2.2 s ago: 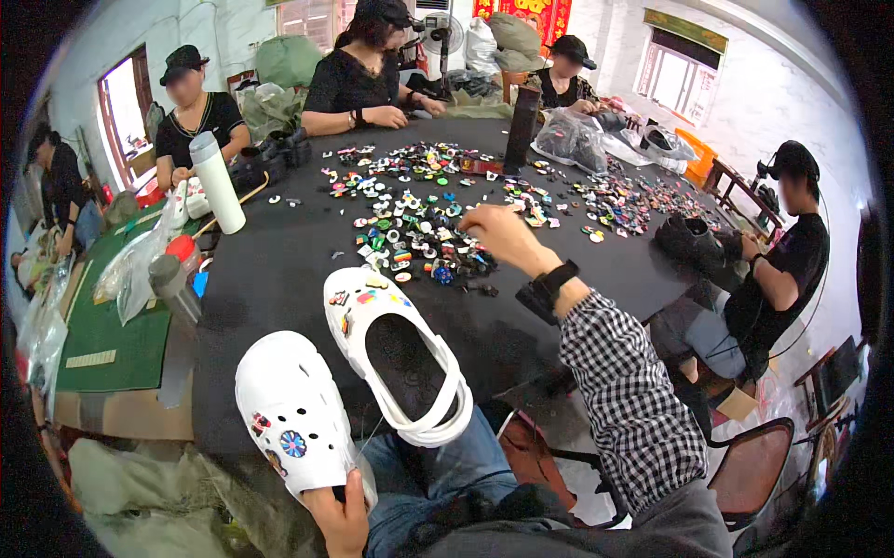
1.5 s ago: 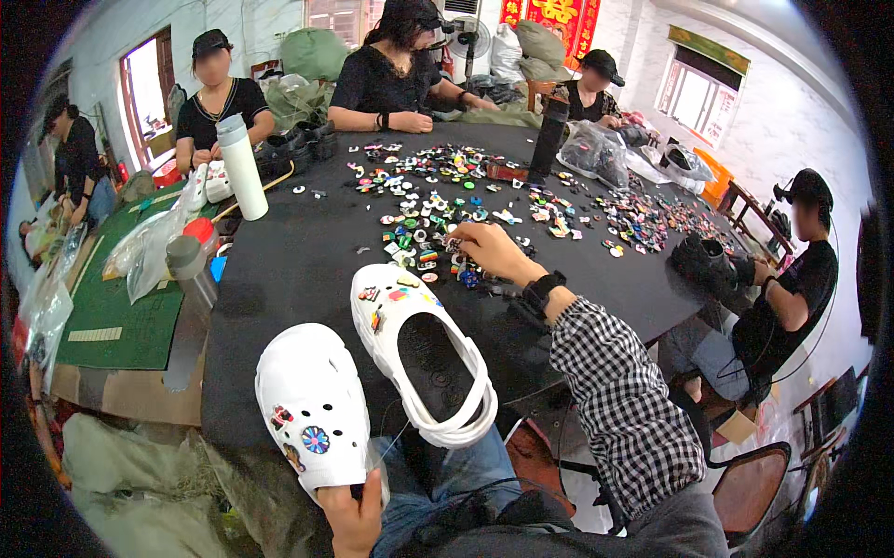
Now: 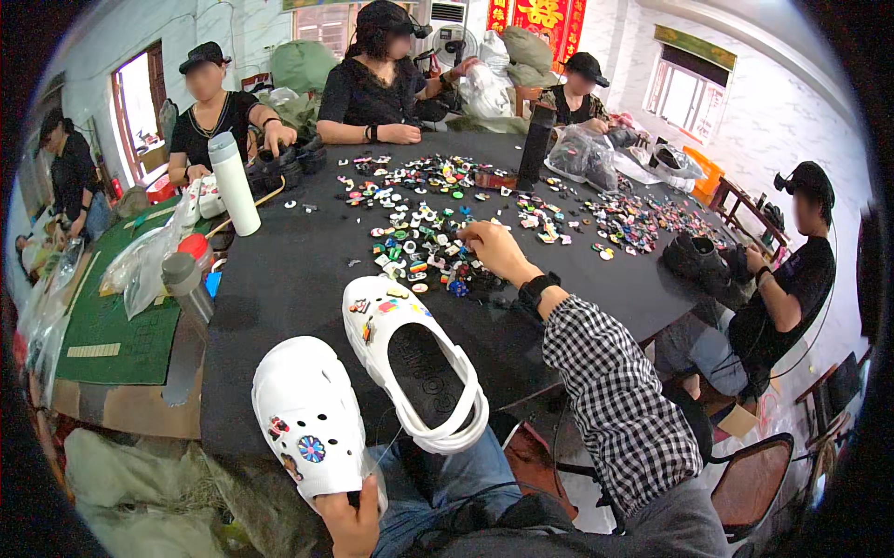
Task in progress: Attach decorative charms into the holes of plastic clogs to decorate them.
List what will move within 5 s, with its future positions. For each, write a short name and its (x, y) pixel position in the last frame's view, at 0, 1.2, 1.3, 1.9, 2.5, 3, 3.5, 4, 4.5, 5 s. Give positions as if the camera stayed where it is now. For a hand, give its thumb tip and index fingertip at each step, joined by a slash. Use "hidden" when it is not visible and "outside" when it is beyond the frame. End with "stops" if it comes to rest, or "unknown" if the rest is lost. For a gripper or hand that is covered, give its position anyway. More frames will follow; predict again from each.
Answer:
white clog with round blue charm: (310, 421) (315, 424) (315, 424) (310, 420) (308, 423) (300, 386) (289, 398) stops
small blue and black charm: hidden hidden hidden (495, 248) (525, 219) (529, 220) (535, 261) (531, 263) (528, 264) (524, 266)
left hand: (372, 478)/(362, 468) (383, 481)/(372, 469) (381, 480)/(373, 470) (377, 478)/(363, 461) (372, 479)/(356, 459) (342, 456)/(324, 440) (338, 479)/(313, 459) (336, 483)/(318, 465) stops
right hand: (471, 241)/(461, 236) (472, 249)/(469, 238) (471, 249)/(468, 238) (499, 256)/(490, 243) (520, 228)/(516, 221) (519, 221)/(516, 221) (520, 272)/(527, 260) (512, 258)/(511, 260) (519, 263)/(501, 258) (511, 277)/(506, 262)

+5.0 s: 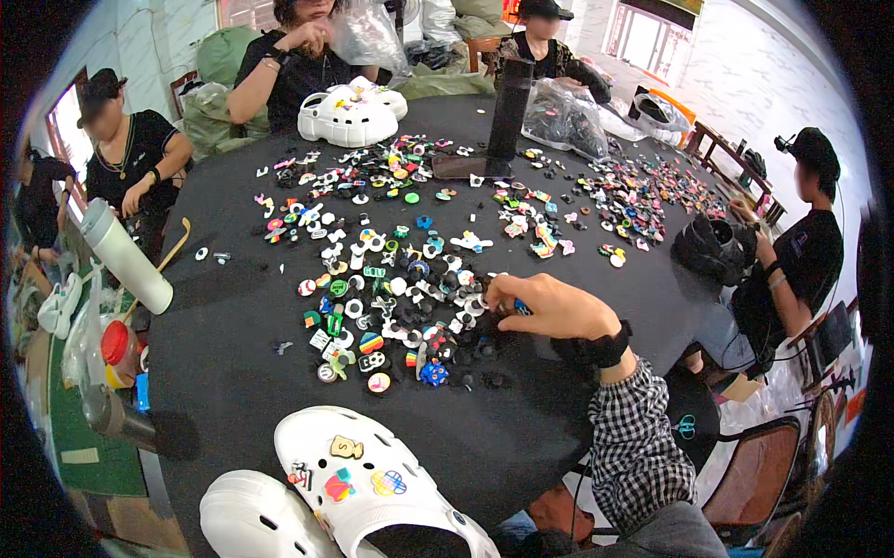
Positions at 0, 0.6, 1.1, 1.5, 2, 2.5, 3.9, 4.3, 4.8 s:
right hand: (504, 325)/(495, 302) (510, 323)/(500, 302) (503, 318)/(493, 292) (504, 313)/(494, 296) (499, 314)/(491, 310) (455, 358)/(442, 333) (442, 344)/(434, 330) (447, 331)/(449, 325) (456, 319)/(451, 310)

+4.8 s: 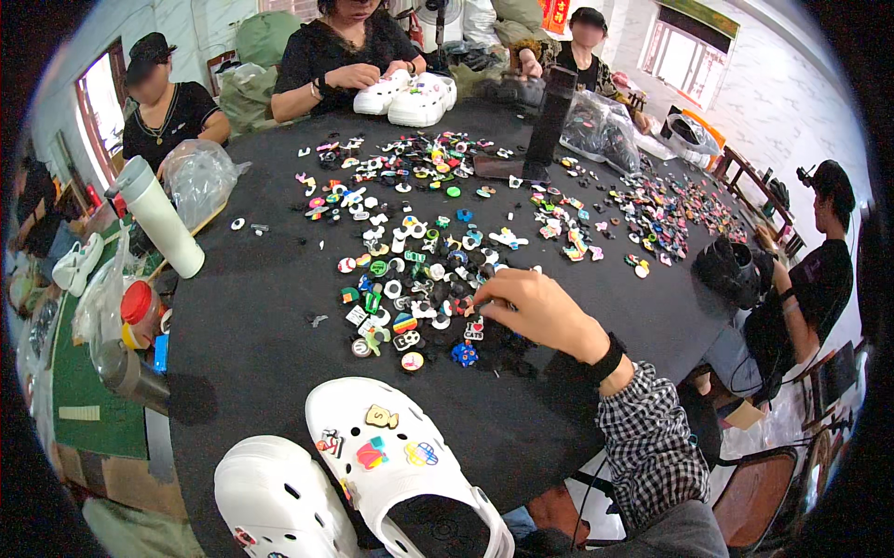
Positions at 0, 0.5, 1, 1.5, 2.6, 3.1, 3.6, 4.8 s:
white clog with round blue charm: (281, 504) (287, 504) (293, 506) stops
left hand: outside/(325, 557) outside outside stops
right hand: (489, 308)/(484, 299) (498, 298)/(497, 292) (483, 298)/(487, 291) (483, 298)/(482, 298) (462, 282)/(438, 288) (406, 309)/(378, 308) (416, 291)/(402, 287) (415, 303)/(410, 294)

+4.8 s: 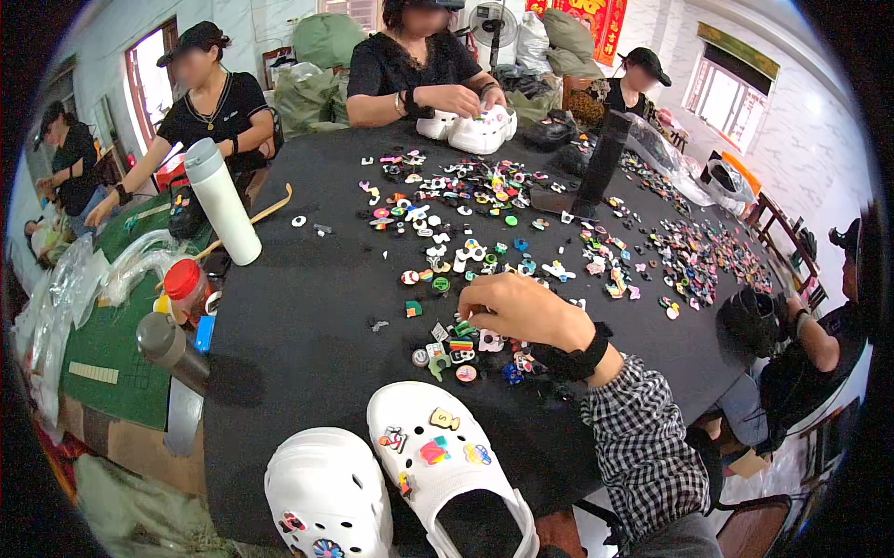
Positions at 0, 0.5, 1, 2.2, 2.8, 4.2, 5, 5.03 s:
left hand: outside/(380, 553) outside/(368, 546) outside/(364, 542) outside/(359, 545) stops
right hand: (475, 320)/(472, 311) (478, 317)/(480, 304) (561, 236)/(552, 232) (504, 287)/(508, 275) (495, 299)/(483, 291) (495, 306)/(489, 289) (520, 330)/(512, 314) (517, 326)/(511, 310)

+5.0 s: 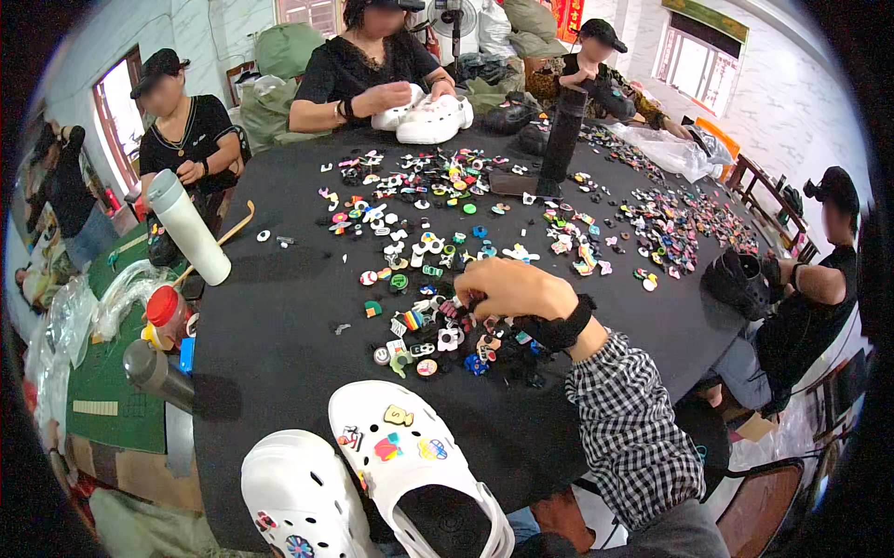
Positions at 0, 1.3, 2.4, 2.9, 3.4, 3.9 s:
white clog with round blue charm: (302, 499) (310, 506) (308, 507) (313, 512) (342, 519) (350, 526)
red, white and teal charm: hidden hidden (457, 332) (455, 367) (473, 380) (498, 413)
left hand: outside/(346, 547) outside/(360, 543) outside/(336, 538) outside/(344, 543) outside outside/(385, 556)
right hand: (479, 316)/(471, 300) (482, 321)/(469, 303) (466, 330)/(453, 323) (464, 359)/(454, 356) (482, 375)/(472, 366) (514, 399)/(498, 396)

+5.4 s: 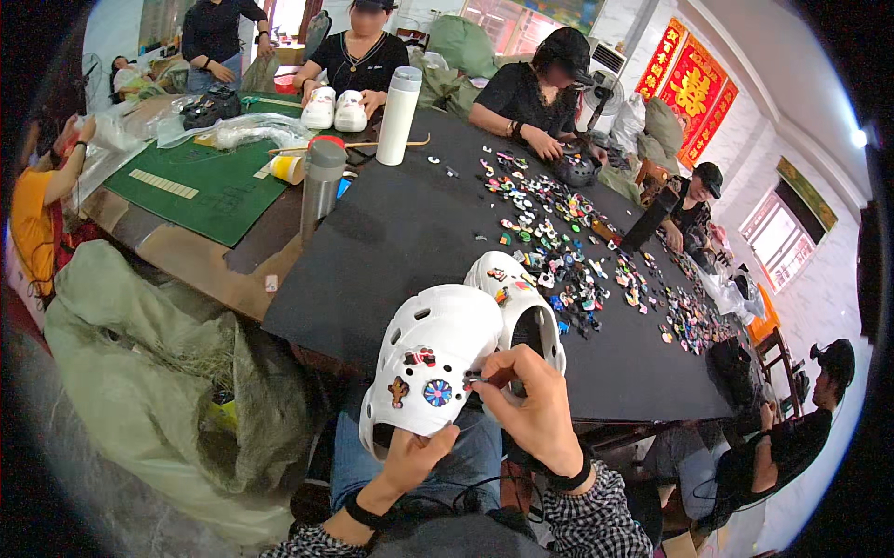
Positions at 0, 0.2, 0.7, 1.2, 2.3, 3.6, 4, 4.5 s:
white clog with round blue charm: (433, 363) (431, 363) (436, 366) (429, 368) (426, 357) (405, 355) (399, 355) (390, 355)
red, white and teal charm: (472, 381) (469, 382) (470, 385) (458, 385) (458, 372) (414, 373) (409, 374) (401, 375)
left hand: (455, 429)/(452, 398) (454, 429)/(450, 399) (456, 432)/(453, 399) (453, 435)/(451, 406) (445, 433)/(434, 411) (404, 425)/(403, 415) (398, 425)/(397, 412) (394, 431)/(383, 406)
right hand: (480, 388)/(493, 373) (477, 390)/(484, 373) (485, 387)/(502, 347) (469, 386)/(461, 285) (466, 369)/(460, 281) (595, 325)/(594, 319) (601, 324)/(596, 319) (581, 328)/(589, 321)

